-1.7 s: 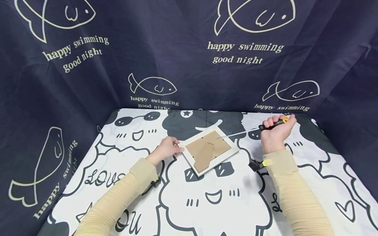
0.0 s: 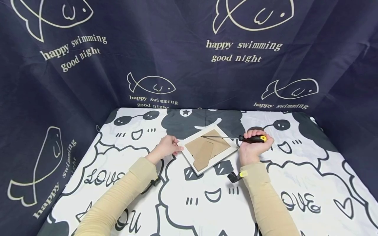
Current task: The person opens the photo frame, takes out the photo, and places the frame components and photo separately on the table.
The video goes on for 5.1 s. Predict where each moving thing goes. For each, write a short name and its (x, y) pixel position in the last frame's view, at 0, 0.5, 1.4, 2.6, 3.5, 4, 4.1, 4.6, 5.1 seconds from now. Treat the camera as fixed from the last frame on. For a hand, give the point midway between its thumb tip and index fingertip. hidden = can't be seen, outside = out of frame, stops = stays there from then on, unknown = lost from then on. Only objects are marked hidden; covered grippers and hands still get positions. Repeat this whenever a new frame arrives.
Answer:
screwdriver with black and yellow handle: (236, 138) (234, 139) (234, 142) (229, 130) (215, 112) (215, 110) (214, 110) (213, 109) (211, 112)
right hand: (266, 134) (265, 136) (264, 143) (256, 120) (231, 86) (229, 82) stops

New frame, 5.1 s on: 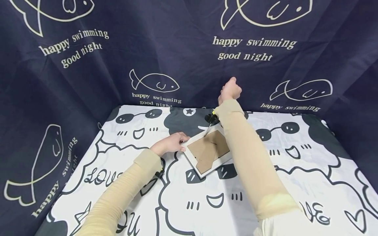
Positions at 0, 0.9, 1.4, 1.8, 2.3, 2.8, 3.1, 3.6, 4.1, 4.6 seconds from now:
screwdriver with black and yellow handle: (216, 113) (228, 125) (229, 135) (227, 135) (223, 122) (220, 111) (217, 110) (214, 109) (219, 109) (234, 109)
right hand: (235, 80) (248, 108) (253, 129) (249, 129) (239, 106) (232, 84) (229, 80) (223, 77) (231, 80) (242, 81)

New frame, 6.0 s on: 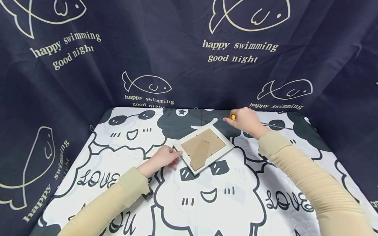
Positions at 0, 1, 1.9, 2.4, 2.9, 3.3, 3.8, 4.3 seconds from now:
screwdriver with black and yellow handle: (233, 118) (227, 131) (228, 131) (228, 132) (230, 134) (232, 137) (234, 139) (235, 141)
left hand: (183, 158) (186, 161) (186, 161) (185, 160) (184, 159) (184, 156) (183, 153) (182, 149)
right hand: (232, 120) (227, 133) (227, 134) (228, 136) (231, 138) (233, 142) (234, 145) (233, 149)

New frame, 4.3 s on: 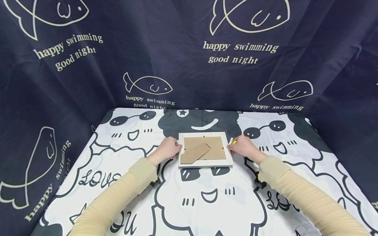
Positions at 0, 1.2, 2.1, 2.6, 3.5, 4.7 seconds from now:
screwdriver with black and yellow handle: (235, 142) (236, 136) (231, 130) (230, 130) (233, 130) (239, 137)
right hand: (234, 149) (234, 140) (228, 134) (229, 135) (232, 136) (237, 144)

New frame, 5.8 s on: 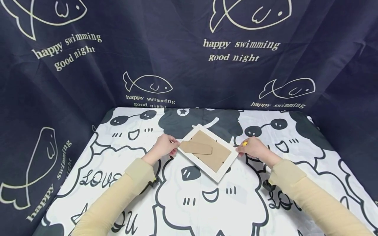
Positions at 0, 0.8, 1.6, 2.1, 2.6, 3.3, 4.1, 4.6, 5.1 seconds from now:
screwdriver with black and yellow handle: (245, 144) (245, 150) (245, 152) (250, 143) (261, 138) (237, 137) (217, 138) (215, 143) (214, 148)
left hand: (183, 146) (184, 142) (185, 140) (186, 143) (188, 143) stops
right hand: (242, 151) (242, 158) (241, 160) (245, 148) (270, 123) (263, 134) (237, 138) (230, 145) (226, 157)

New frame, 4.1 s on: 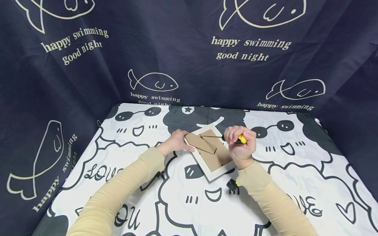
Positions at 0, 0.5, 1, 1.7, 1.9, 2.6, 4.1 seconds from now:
screwdriver with black and yellow handle: (224, 138) (222, 142) (221, 148) (217, 137) (215, 130) (210, 115) (215, 107)
right hand: (244, 138) (237, 146) (232, 158) (230, 140) (229, 127) (218, 97) (227, 81)

